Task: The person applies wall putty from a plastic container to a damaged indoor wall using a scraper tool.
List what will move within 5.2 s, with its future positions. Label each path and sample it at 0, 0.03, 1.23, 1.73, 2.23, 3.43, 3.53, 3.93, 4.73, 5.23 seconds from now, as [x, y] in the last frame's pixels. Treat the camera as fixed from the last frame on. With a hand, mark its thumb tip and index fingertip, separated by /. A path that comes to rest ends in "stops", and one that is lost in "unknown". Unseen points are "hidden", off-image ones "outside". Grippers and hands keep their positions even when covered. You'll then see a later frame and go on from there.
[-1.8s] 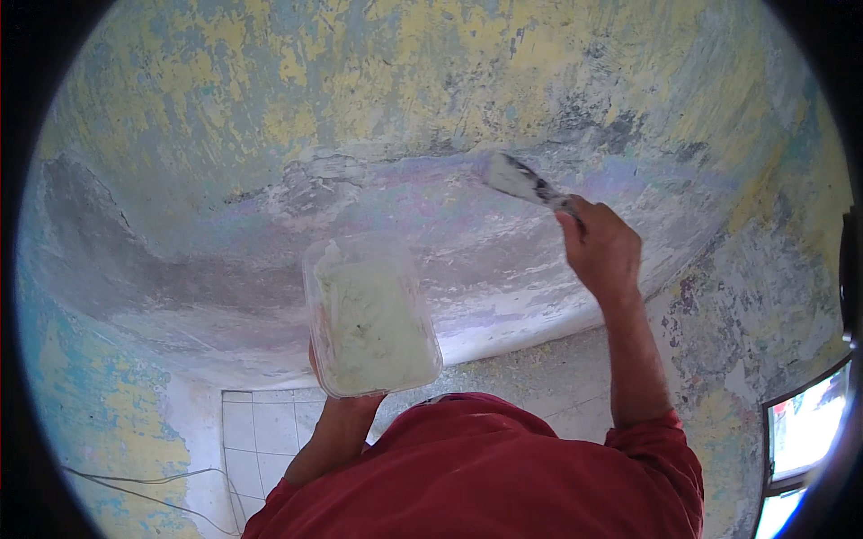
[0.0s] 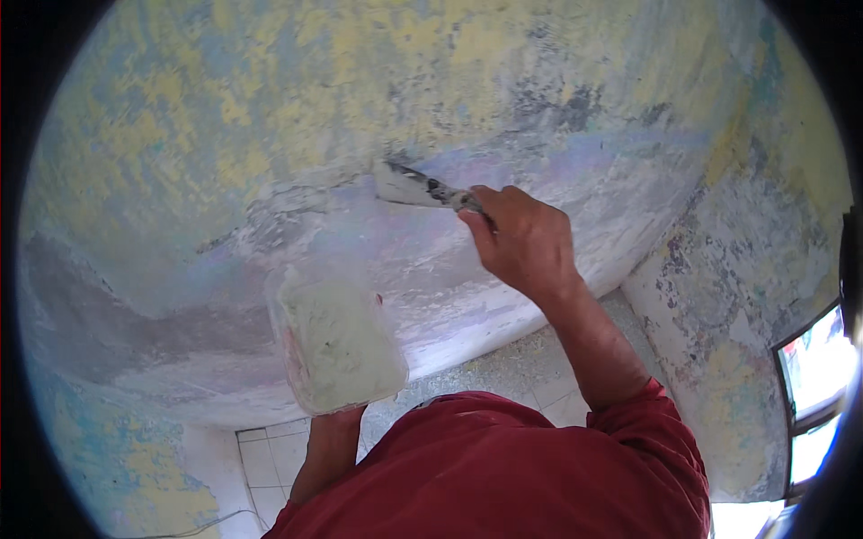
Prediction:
clear plastic container of putty: [337, 337] [339, 338] [454, 301] [445, 303] [460, 291] [491, 305] [493, 303] [484, 316] [504, 296] [543, 278]
metal putty scraper: [431, 193] [446, 192] [581, 223] [609, 167] [569, 178] [596, 142] [604, 143] [639, 172] [619, 156] [662, 227]
left hand: [286, 328]/[328, 287] [288, 327]/[331, 286] [407, 289]/[449, 253] [396, 299]/[428, 266] [417, 291]/[437, 258] [443, 305]/[468, 268] [445, 305]/[471, 267] [434, 319]/[461, 278] [463, 292]/[486, 261] [510, 271]/[535, 240]
right hand: [466, 216]/[478, 200] [484, 217]/[496, 203] [584, 242]/[585, 263] [598, 187]/[597, 198] [564, 200]/[575, 202] [622, 173]/[623, 151] [629, 173]/[630, 152] [654, 199]/[657, 180] [643, 182]/[643, 159] [664, 246]/[657, 257]

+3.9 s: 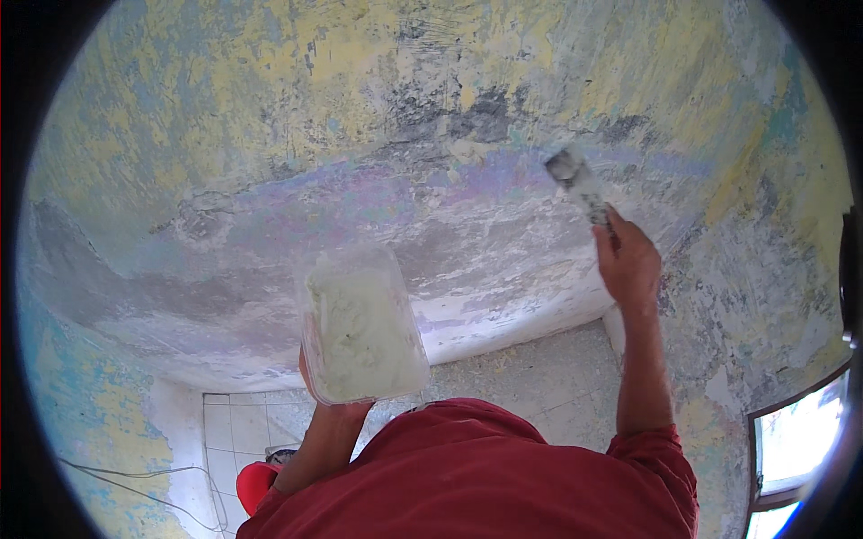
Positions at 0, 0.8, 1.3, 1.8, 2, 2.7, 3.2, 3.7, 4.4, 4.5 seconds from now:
clear plastic container of putty: [361, 326] [387, 310] [422, 299] [463, 307] [476, 306] [492, 292] [497, 289] [495, 297] [469, 304] [464, 303]
metal putty scraper: [584, 193] [563, 173] [626, 262] [616, 267] [614, 253] [622, 174] [645, 187] [640, 172] [586, 192] [583, 211]
left hand: [303, 319]/[351, 286] [333, 299]/[381, 272] [374, 286]/[429, 258] [419, 291]/[473, 272] [437, 290]/[486, 271] [454, 275]/[503, 259] [458, 272]/[507, 255] [454, 281]/[502, 259] [425, 289]/[475, 265] [419, 290]/[470, 265]
right hand: [598, 227]/[608, 204] [590, 206]/[596, 179] [624, 284]/[615, 294] [622, 274]/[599, 283] [621, 259]/[601, 273] [620, 200]/[614, 213] [637, 209]/[626, 226] [633, 199]/[625, 217] [582, 215]/[584, 224] [582, 234]/[582, 243]

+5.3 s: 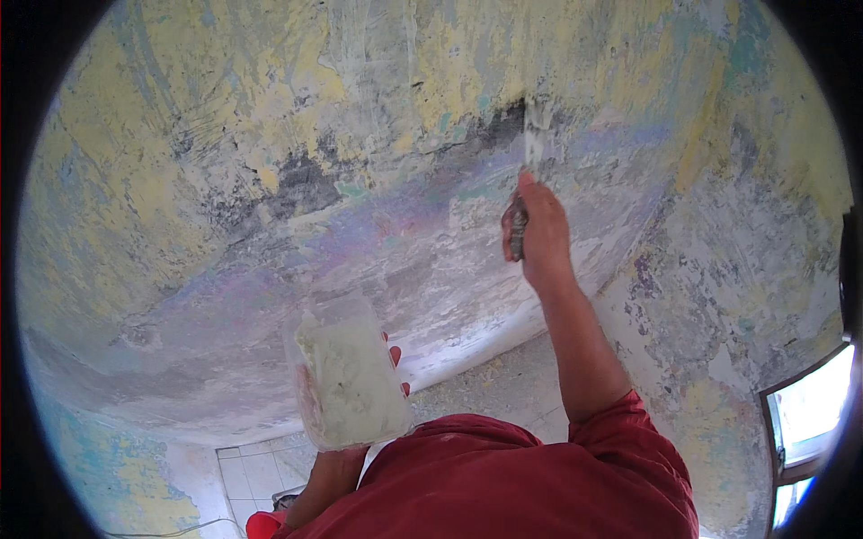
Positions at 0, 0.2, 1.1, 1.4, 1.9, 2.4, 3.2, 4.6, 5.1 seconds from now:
clear plastic container of putty: [348, 373] [342, 372] [338, 374] [333, 376] [333, 380] [335, 379] [343, 383] [320, 388] [312, 395]
metal putty scraper: [527, 168] [465, 243] [529, 187] [484, 190] [462, 190] [431, 196] [477, 162] [481, 233] [476, 279]
left hand: [294, 369]/[353, 328] [288, 368]/[346, 327] [284, 369]/[341, 329] [279, 373]/[337, 332] [278, 377]/[337, 336] [280, 377]/[338, 336] [288, 380]/[348, 335] [267, 389]/[321, 343] [263, 402]/[312, 352]
right hand: [531, 177]/[517, 204] [467, 257]/[465, 280] [521, 232]/[526, 215] [489, 236]/[511, 214] [485, 227]/[493, 205] [488, 231]/[493, 198] [524, 188]/[527, 164] [492, 270]/[492, 263] [492, 297]/[494, 310]

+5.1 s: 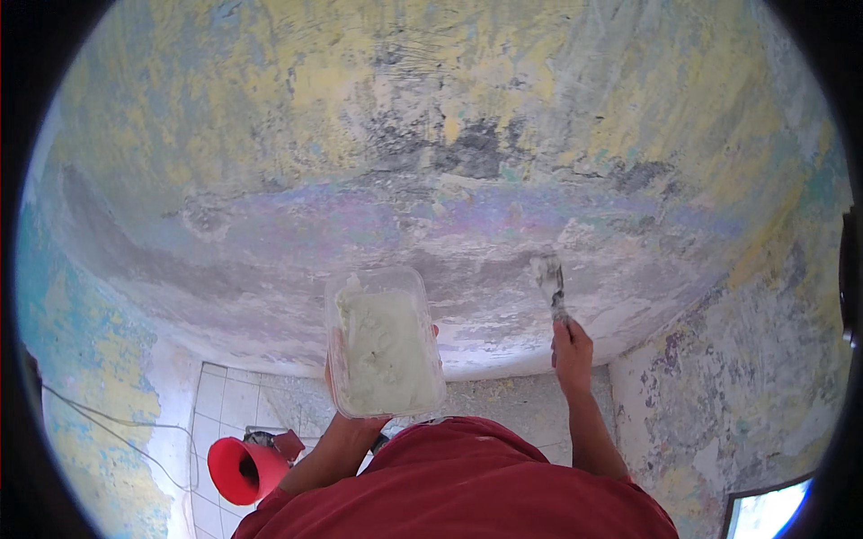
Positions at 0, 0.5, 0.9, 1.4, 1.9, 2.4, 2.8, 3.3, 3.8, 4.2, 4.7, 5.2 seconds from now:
clear plastic container of putty: [383, 342] [344, 377] [215, 393] [172, 426] [214, 480] [208, 528] outside [154, 511] [119, 486] [107, 450] [93, 382] [73, 309]
metal putty scraper: [554, 295] [497, 215] [440, 297] [292, 333] [235, 410] [189, 528] [172, 538] [135, 508] [114, 491] [97, 447] [93, 381] [80, 300]
left hand: [330, 332]/[396, 303] [292, 370]/[349, 332] [178, 392]/[217, 354] [145, 438]/[168, 400] [186, 488]/[201, 456] [185, 529]/[190, 506] [168, 537]/[172, 520] [138, 509]/[140, 493] [107, 482]/[110, 470] [97, 448]/[99, 435] [84, 378]/[90, 364] [68, 306]/[70, 295]
right hand: [563, 316]/[558, 328] [500, 247]/[497, 261] [436, 320]/[437, 328] [297, 371]/[304, 370] [262, 450]/[262, 436] outside/[198, 523] outside/[181, 537] [151, 521]/[139, 507] [123, 501]/[115, 485] [104, 458]/[101, 445] [96, 393]/[95, 377] [79, 323]/[85, 317]

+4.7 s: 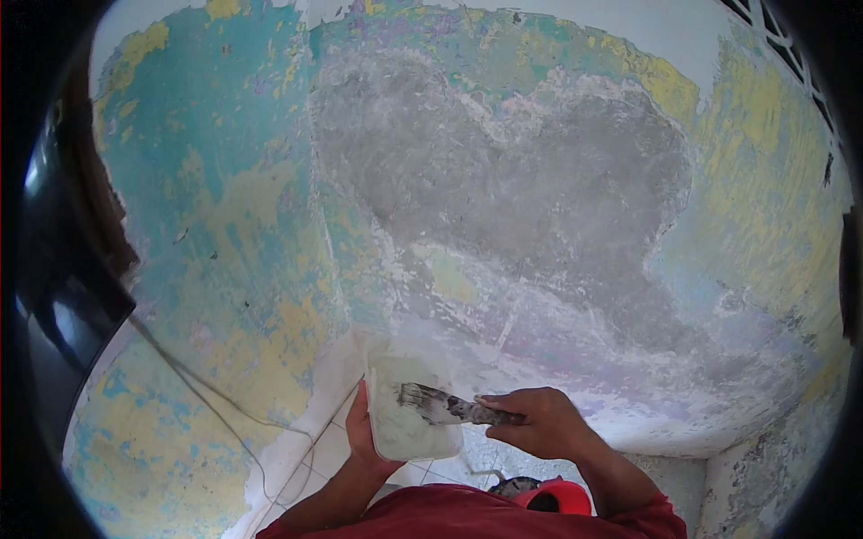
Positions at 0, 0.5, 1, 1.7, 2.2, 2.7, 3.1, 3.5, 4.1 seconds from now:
clear plastic container of putty: [411, 400] [423, 252] [437, 216] [448, 231] [450, 237] [448, 244] [432, 247] [428, 249] [421, 252]
metal putty scraper: [456, 407] [485, 257] [501, 207] [540, 43] [561, 66] [540, 33] [617, 117] [561, 74] [567, 68]
left hand: [363, 381]/[407, 365] [383, 234]/[420, 223] [400, 200]/[433, 190] [411, 207]/[455, 210] [416, 217]/[454, 213] [412, 221]/[452, 220] [398, 225]/[436, 221] [389, 225]/[430, 221] [384, 231]/[423, 227]
right hand: [491, 433]/[481, 402] [496, 297]/[496, 291] [506, 244]/[508, 237] [576, 73]/[562, 47] [598, 102]/[581, 72] [589, 55]/[568, 34] [635, 152]/[633, 122] [583, 115]/[583, 88] [590, 103]/[583, 76]

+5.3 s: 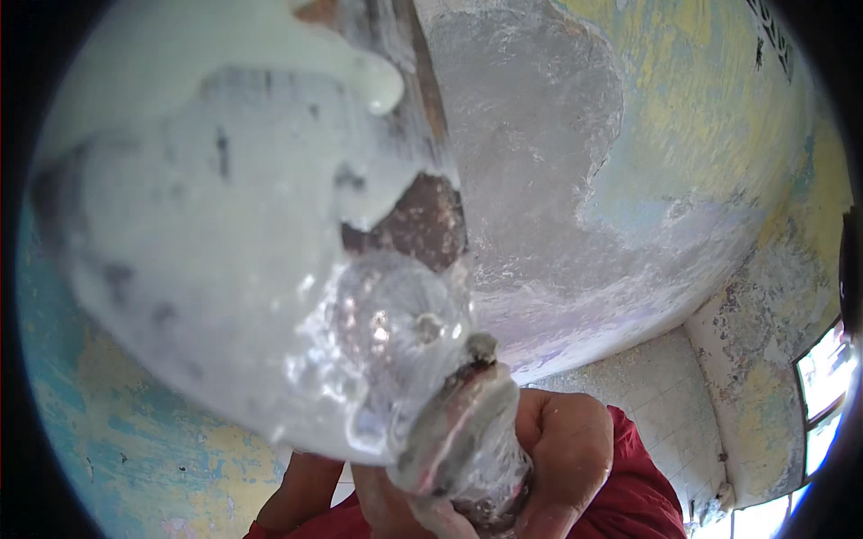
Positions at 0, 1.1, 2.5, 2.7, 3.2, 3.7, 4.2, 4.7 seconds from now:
clear plastic container of putty: hidden [400, 319] [413, 329] [425, 325] [404, 326] [403, 325] [400, 330] [409, 338]
metal putty scraper: [337, 269] [588, 179] [637, 212] [607, 159] [613, 189] [625, 230] [637, 199] [613, 173]
left hand: [285, 358]/[340, 326] [349, 304]/[407, 276] [362, 315]/[422, 289] [372, 308]/[431, 284] [352, 311]/[413, 283] [354, 309]/[415, 285] [349, 311]/[408, 288] [356, 319]/[422, 295]
right hand: [508, 505]/[336, 481] [600, 209]/[613, 225] [644, 237]/[651, 247] [629, 194]/[636, 205] [630, 224]/[628, 229] [636, 254]/[639, 264] [645, 219]/[651, 233] [618, 188]/[602, 206]

